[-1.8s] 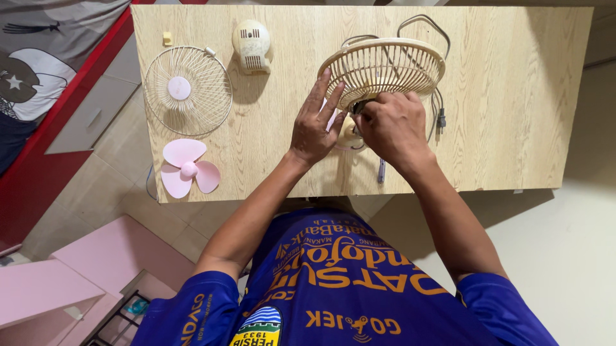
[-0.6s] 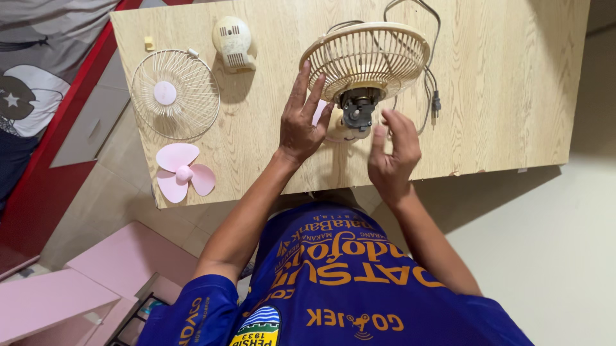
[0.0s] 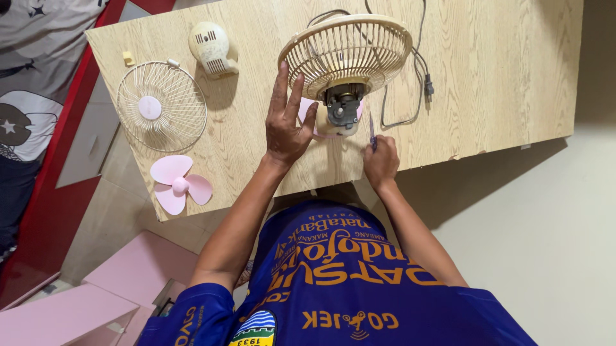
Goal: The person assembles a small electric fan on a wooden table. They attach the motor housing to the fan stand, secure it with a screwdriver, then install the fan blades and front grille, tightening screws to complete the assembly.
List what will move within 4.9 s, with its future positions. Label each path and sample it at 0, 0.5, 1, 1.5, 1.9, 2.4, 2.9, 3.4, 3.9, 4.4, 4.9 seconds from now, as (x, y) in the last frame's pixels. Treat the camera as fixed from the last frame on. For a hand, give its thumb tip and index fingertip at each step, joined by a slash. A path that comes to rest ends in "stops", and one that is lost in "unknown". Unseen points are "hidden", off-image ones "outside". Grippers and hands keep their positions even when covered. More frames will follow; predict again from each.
purple-handled screwdriver: (372, 135) (382, 128) (397, 91) (346, 102) (343, 104) (338, 102) (335, 101) (330, 101) (328, 101) (328, 102) (322, 97)
left hand: (316, 106)/(302, 75) (314, 106)/(300, 76) (313, 104)/(302, 75) (307, 101)/(301, 74) (303, 101)/(301, 74) (305, 101)/(301, 74) (304, 101)/(301, 73) (314, 95)/(292, 64) (320, 95)/(285, 56) (319, 95)/(284, 59) (317, 95)/(284, 62)
right hand: (370, 145)/(375, 138) (378, 135)/(379, 133) (406, 100)/(407, 95) (358, 100)/(360, 99) (356, 101)/(357, 99) (351, 84)/(355, 96) (351, 83)/(341, 89) (337, 88)/(352, 95) (341, 86)/(337, 92) (333, 98)/(346, 82) (327, 91)/(336, 74)

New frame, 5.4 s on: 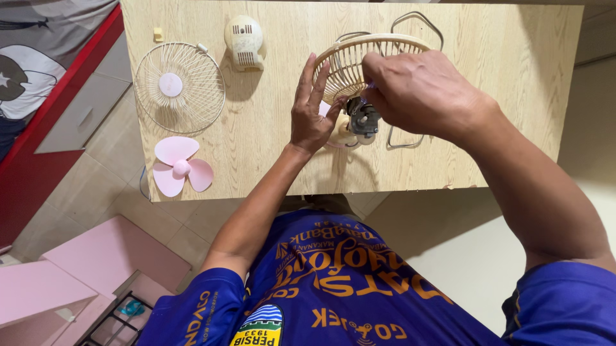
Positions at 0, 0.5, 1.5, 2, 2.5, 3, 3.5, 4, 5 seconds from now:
purple-handled screwdriver: (367, 92) (368, 92) (366, 98) (371, 92) (369, 95) (371, 97) (370, 99) (384, 99) (381, 152)
right hand: (361, 89)/(382, 78) (367, 93)/(388, 82) (367, 92)/(393, 87) (368, 85)/(389, 84) (370, 88)/(388, 80) (377, 89)/(390, 86) (376, 90)/(388, 88) (392, 94)/(403, 97) (374, 159)/(381, 155)

